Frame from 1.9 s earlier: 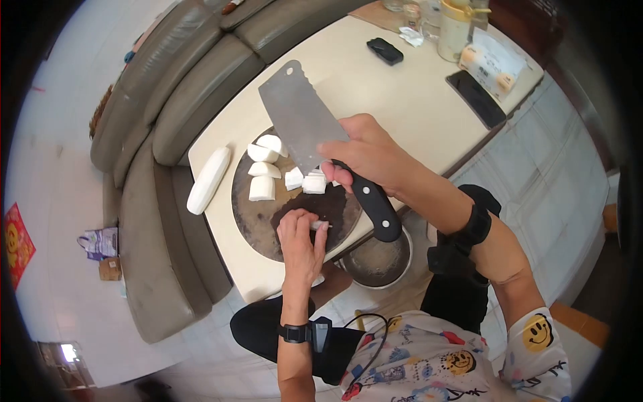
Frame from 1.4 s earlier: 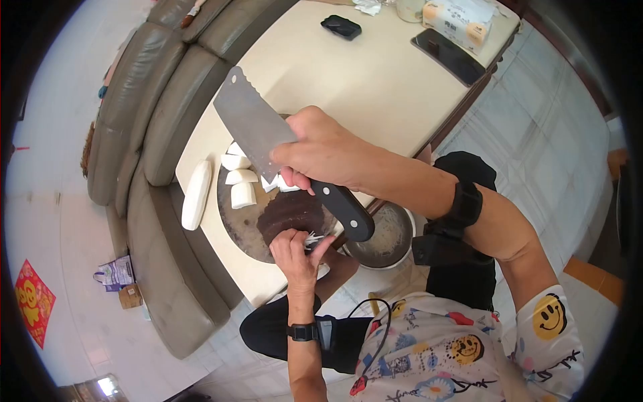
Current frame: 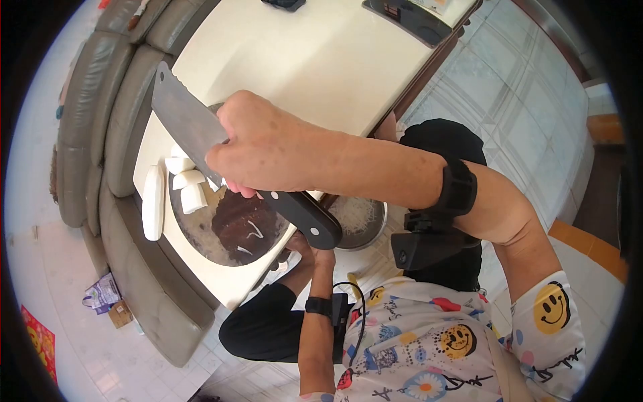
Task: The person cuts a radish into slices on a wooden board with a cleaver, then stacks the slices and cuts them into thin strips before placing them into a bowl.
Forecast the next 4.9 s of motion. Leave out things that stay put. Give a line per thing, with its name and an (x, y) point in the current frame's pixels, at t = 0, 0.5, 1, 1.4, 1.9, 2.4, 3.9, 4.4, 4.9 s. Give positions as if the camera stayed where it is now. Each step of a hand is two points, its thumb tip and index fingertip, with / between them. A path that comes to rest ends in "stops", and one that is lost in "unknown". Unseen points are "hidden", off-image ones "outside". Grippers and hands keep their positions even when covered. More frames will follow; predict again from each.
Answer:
steel cleaver with black handle: (193, 129) (192, 131) (185, 134) (186, 135) (188, 137) (191, 137) (200, 135) (198, 135) (206, 137)
left hand: (324, 221)/(324, 216) (330, 226)/(323, 216) (325, 249)/(321, 238) (243, 253)/(236, 244) (257, 234)/(252, 226) (309, 255)/(306, 249) (268, 255)/(260, 252) (264, 235)/(260, 232) (309, 251)/(308, 249)
right hand: (223, 163)/(235, 170) (223, 170)/(237, 174) (223, 170)/(238, 180) (228, 170)/(240, 179) (222, 169)/(239, 176) (226, 177)/(242, 176) (234, 173)/(250, 172) (235, 171)/(254, 175) (243, 171)/(265, 176)

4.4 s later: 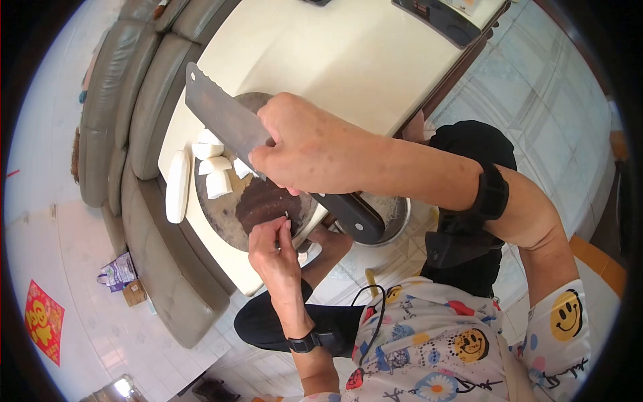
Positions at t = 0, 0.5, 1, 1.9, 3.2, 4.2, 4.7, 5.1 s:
steel cleaver with black handle: (228, 123) (236, 126) (243, 125) (240, 91) (218, 100) (218, 102) (219, 96) (214, 122)
narrow white radish slice: hidden hidden hidden hidden hidden hidden (242, 205) (259, 220)
left hand: (286, 224)/(283, 221) (331, 243)/(329, 241) (347, 225)/(349, 218) (267, 181)/(252, 160) (244, 188)/(245, 184) (254, 152)/(248, 144) (239, 205)/(242, 193) (257, 218)/(262, 208)
right hand: (263, 160)/(281, 165) (271, 160)/(293, 167) (276, 156)/(299, 161) (278, 120)/(296, 136) (243, 127)/(250, 135) (236, 122)/(247, 128) (239, 118)/(252, 124) (235, 141)/(247, 147)

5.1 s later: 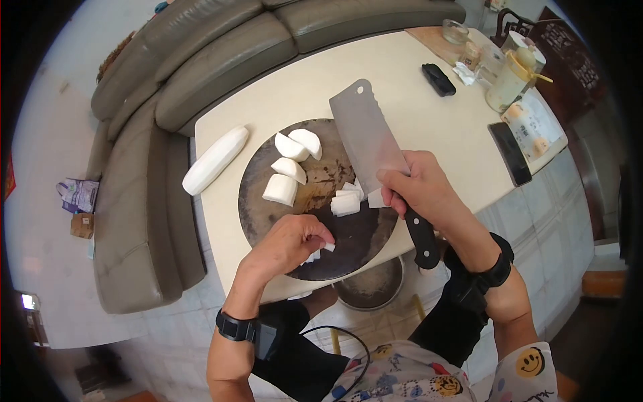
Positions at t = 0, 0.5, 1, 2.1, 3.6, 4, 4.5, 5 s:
steel cleaver with black handle: (370, 143) (383, 135) (368, 157) (360, 163) (358, 168) (359, 169) (354, 172) (353, 174)
narrow white radish slice: (329, 247) (326, 244) (323, 241) (350, 227) stops
thin white radish slice: hidden hidden hidden (299, 246) (341, 236) stops
thin white radish slice: hidden hidden hidden hidden hidden (297, 250) (293, 243) (332, 248)
left hand: (322, 244)/(331, 237) (345, 206)/(350, 198) (316, 243)/(313, 225) (302, 251)/(302, 237) (340, 248)/(335, 231) (293, 258)/(291, 236) (293, 245)/(292, 236) (327, 249)/(323, 244)
right hand: (383, 174)/(383, 184) (393, 169)/(394, 180) (386, 191)/(385, 200) (378, 199)/(382, 209) (376, 205)/(381, 215) (378, 205)/(382, 214) (375, 207)/(378, 214) (373, 209)/(373, 211)

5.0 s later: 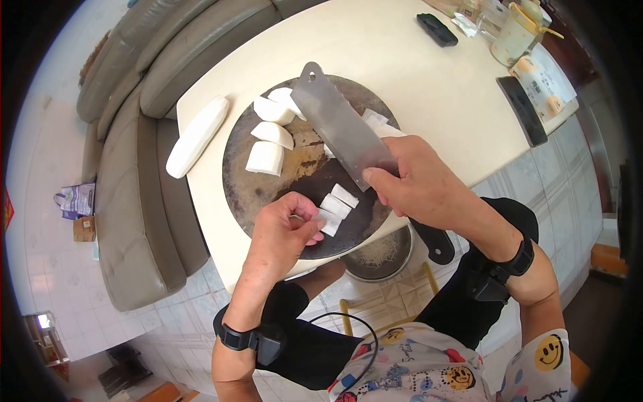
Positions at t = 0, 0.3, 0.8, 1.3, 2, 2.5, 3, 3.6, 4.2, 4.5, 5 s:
steel cleaver with black handle: (343, 132) (342, 134) (340, 134) (341, 134) (339, 139) (339, 137) (340, 185) (351, 203) (351, 208) (348, 210) (356, 214)
thin white radish slice: (298, 227) (296, 227) (291, 227) (298, 226) (315, 237) (316, 237) hidden hidden hidden hidden hidden
left hand: (321, 223)/(316, 217) (313, 225)/(308, 209) (288, 238)/(283, 221) (298, 232)/(299, 218) (308, 232)/(301, 229) (305, 226)/(297, 216) (348, 224)/(351, 203) (341, 223)/(347, 208) (343, 224)/(346, 214) stops
right hand: (371, 173)/(372, 175) (370, 174)/(369, 171) (371, 175)/(375, 176) (371, 176)/(385, 178) (368, 179)/(385, 181) (370, 180)/(387, 180) (401, 238)/(405, 225) (411, 260)/(408, 244) (402, 264)/(403, 259) (397, 262)/(398, 249) (407, 269)/(408, 259)

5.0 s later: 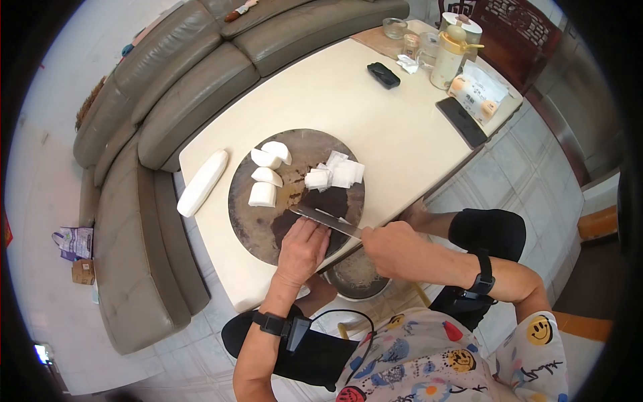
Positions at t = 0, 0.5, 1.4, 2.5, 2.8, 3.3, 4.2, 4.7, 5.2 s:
steel cleaver with black handle: (332, 222) (325, 222) (316, 218) (320, 219) (315, 205) (307, 210) (309, 206) (316, 218) (321, 220)
right hand: (376, 256)/(376, 249) (367, 248)/(367, 241) (359, 250)/(357, 242) (363, 250)/(360, 240) (353, 237)/(355, 231) (350, 241)/(348, 234) (348, 234)/(351, 231) (357, 248)/(355, 242) (362, 251)/(361, 245)

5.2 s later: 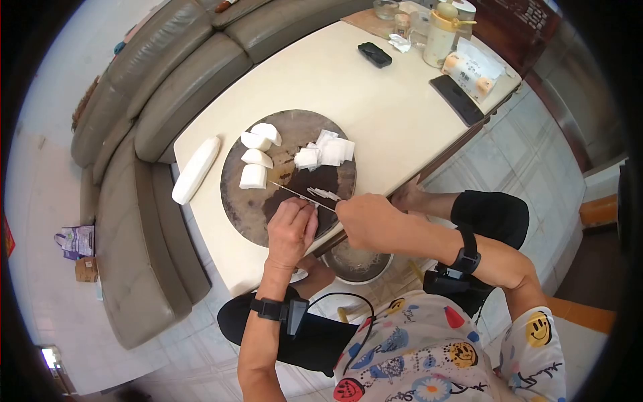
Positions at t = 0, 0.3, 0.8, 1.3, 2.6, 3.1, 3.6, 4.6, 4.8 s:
steel cleaver with black handle: (309, 199) (298, 200) (300, 203) (305, 207) (291, 199) (293, 202) (295, 205) (303, 208) (297, 205)
right hand: (353, 230)/(351, 224) (340, 234)/(338, 227) (344, 234)/(343, 226) (349, 236)/(348, 228) (334, 229)/(333, 224) (337, 230)/(335, 224) (339, 236)/(338, 229) (349, 236)/(346, 228) (341, 233)/(340, 227)

